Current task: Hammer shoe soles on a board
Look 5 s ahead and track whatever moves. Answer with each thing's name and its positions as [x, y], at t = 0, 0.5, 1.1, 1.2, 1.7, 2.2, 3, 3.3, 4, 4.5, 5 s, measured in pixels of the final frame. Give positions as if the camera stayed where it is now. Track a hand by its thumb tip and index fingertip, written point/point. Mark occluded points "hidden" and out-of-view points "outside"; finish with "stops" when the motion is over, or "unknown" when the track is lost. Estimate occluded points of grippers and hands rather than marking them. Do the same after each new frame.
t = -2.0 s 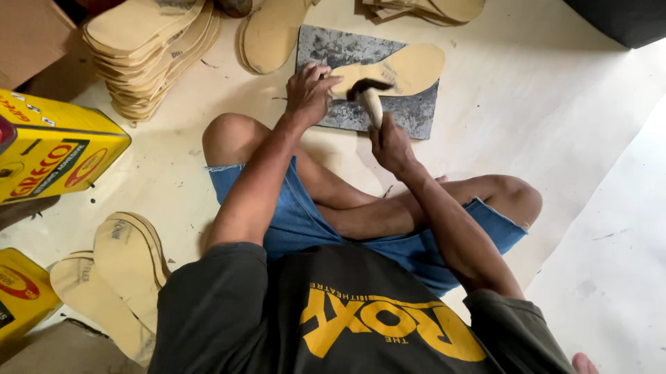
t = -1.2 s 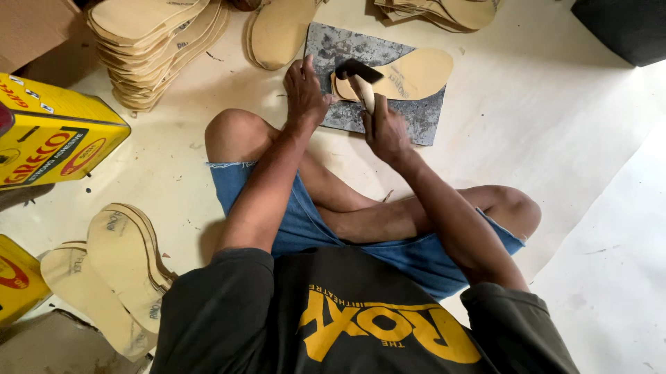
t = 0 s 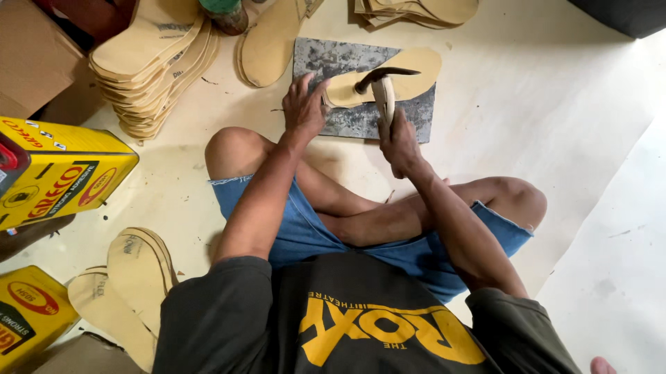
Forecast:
hammer with wooden handle: [384, 100] [360, 122] [342, 110] [341, 87] [374, 85] [372, 105] [398, 139] [395, 134] [391, 136] [388, 137] [384, 133]
tan shoe sole: [381, 81] [380, 82] [384, 83] [383, 80] [384, 79] [385, 77] outside outside outside outside outside
tan shoe sole: [274, 37] [274, 37] [274, 37] [274, 37] [274, 37] [274, 37] [274, 37] [274, 37] [274, 37] [274, 37] [271, 22]
left hand: [327, 107]/[327, 81] [326, 108]/[311, 69] [323, 110]/[301, 68] [324, 107]/[299, 65] [324, 110]/[329, 87] [335, 102]/[330, 85] outside outside [413, 4]/outside [420, 11]/outside [300, 16]/outside
right hand: [380, 120]/[390, 122] [364, 132]/[373, 127] [350, 128]/[357, 120] [348, 108]/[356, 104] [371, 106]/[382, 105] [375, 124]/[381, 123] [384, 140]/[387, 147] [383, 139]/[383, 141] [378, 142]/[377, 145] [375, 142]/[375, 145] [370, 141]/[372, 144]

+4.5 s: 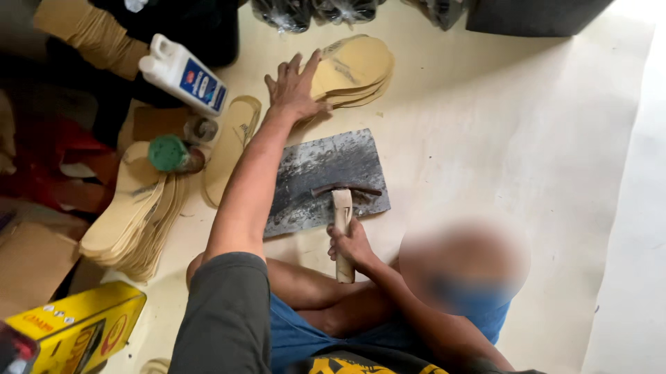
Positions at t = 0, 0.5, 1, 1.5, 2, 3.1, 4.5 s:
hammer with wooden handle: [343, 218] [339, 215] [358, 200] [396, 191] [330, 182] [342, 212] [293, 199]
tan shoe sole: [228, 149] [232, 142] [249, 182] [325, 163] stops
left hand: [330, 107]/[319, 52] [245, 136]/[230, 116] [231, 146]/[225, 141] [316, 220]/[302, 208] [310, 207]/[296, 191] [305, 210]/[297, 196] [299, 208]/[254, 184]
right hand: [330, 227]/[334, 228] [327, 228]/[332, 227] [341, 212]/[345, 216] [376, 202]/[386, 200] [323, 198]/[332, 178] [338, 226]/[348, 218] [305, 215]/[309, 207]

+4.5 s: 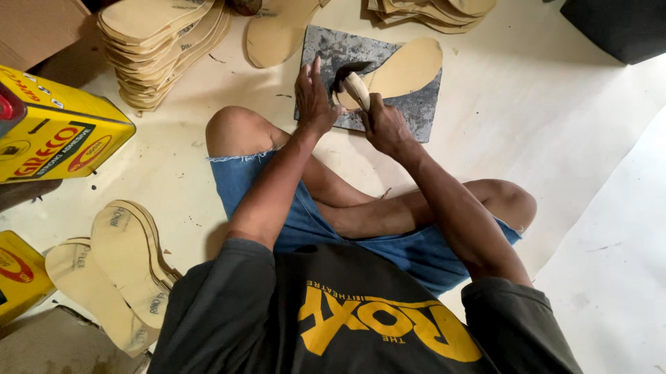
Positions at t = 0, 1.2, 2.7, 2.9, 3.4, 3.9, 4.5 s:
hammer with wooden handle: [357, 91] [389, 108] [379, 102] [408, 110] [406, 118] [401, 119] [443, 110]
tan shoe sole: [391, 76] [390, 79] [387, 76] [388, 75] outside outside outside
tan shoe sole: [281, 27] [281, 27] [281, 27] [281, 27] [281, 27] [284, 14] outside
left hand: [343, 109]/[317, 59] [343, 111]/[339, 85] [344, 112]/[336, 70] [349, 109]/[347, 79] outside [319, 12]/outside outside
right hand: [361, 113]/[368, 107] [379, 122]/[391, 118] [377, 118]/[386, 116] [402, 122]/[401, 127] [393, 118]/[399, 126] [386, 122]/[386, 127] [429, 108]/[426, 116]

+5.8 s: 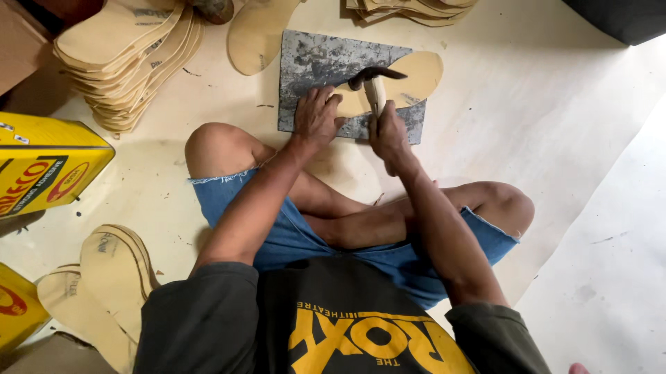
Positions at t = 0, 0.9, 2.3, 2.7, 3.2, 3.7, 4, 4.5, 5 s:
hammer with wooden handle: [376, 99] [382, 134] [340, 98] [361, 80] [380, 99] [385, 132] [377, 127] [359, 101] [370, 114]
left hand: [343, 120]/[340, 99] [345, 119]/[338, 94] [325, 117]/[305, 65] [325, 115]/[325, 86] [332, 122]/[325, 93] stops
right hand: [369, 117]/[380, 113] [374, 150]/[395, 131] [346, 120]/[354, 118] [357, 107]/[367, 99] [372, 116]/[383, 114] [379, 147]/[393, 138] [364, 146]/[382, 134] [359, 127]/[370, 121] [371, 135]/[378, 129]

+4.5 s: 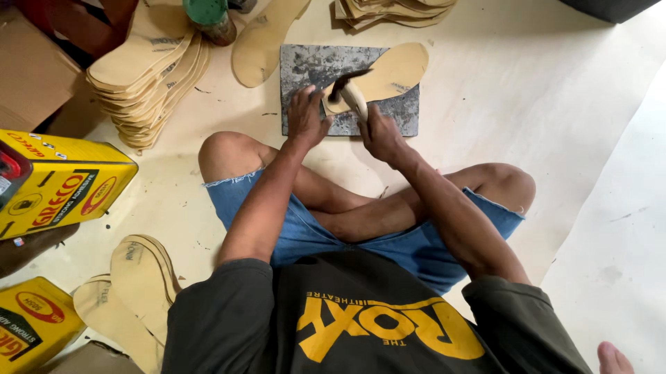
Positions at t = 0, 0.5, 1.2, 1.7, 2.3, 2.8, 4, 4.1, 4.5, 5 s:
hammer with wooden handle: [353, 100] [364, 109] [387, 129] [382, 127] [382, 126] [452, 104] [370, 96] [359, 103] [365, 107] [360, 128]
tan shoe sole: [377, 80] [374, 82] [437, 20] outside stops
tan shoe sole: [265, 38] [265, 38] [265, 38] [265, 33] [267, 25] [330, 41] [368, 81] stops
left hand: [331, 119]/[324, 93] [334, 120]/[323, 95] outside [298, 15]/outside [286, 8]/outside [327, 50]/[321, 42] [336, 110]/[330, 95] [336, 110]/[328, 96] [331, 110]/[324, 97] [315, 114]/[321, 89]
right hand: [355, 124]/[366, 118] [367, 129]/[373, 124] [374, 130]/[373, 136] [370, 130]/[369, 136] [370, 128]/[372, 135] [434, 100]/[432, 109] [362, 116]/[378, 104] [350, 123]/[363, 115] [363, 127]/[373, 120] [354, 141]/[364, 131]

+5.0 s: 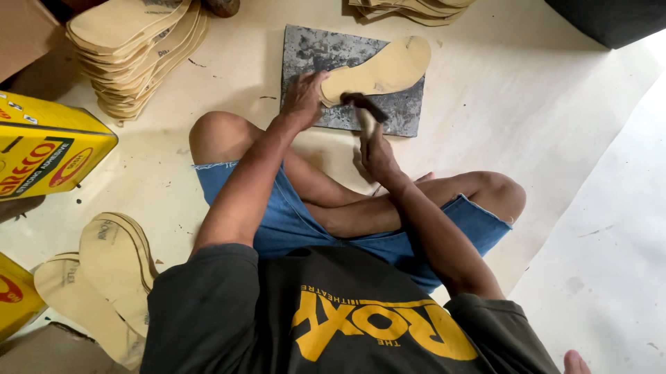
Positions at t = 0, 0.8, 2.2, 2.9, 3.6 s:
hammer with wooden handle: [366, 124] [340, 105] [374, 97] [356, 89] [447, 131]
tan shoe sole: [377, 74] [372, 75] [377, 79] [374, 73] [353, 86]
left hand: [318, 103]/[327, 78] [312, 112]/[317, 64] [329, 109]/[326, 76] [329, 106]/[306, 54] [321, 109]/[314, 96]
right hand: [359, 136]/[369, 127] [349, 121]/[352, 116] [366, 120]/[377, 117] [351, 115]/[361, 109] [439, 122]/[441, 130]

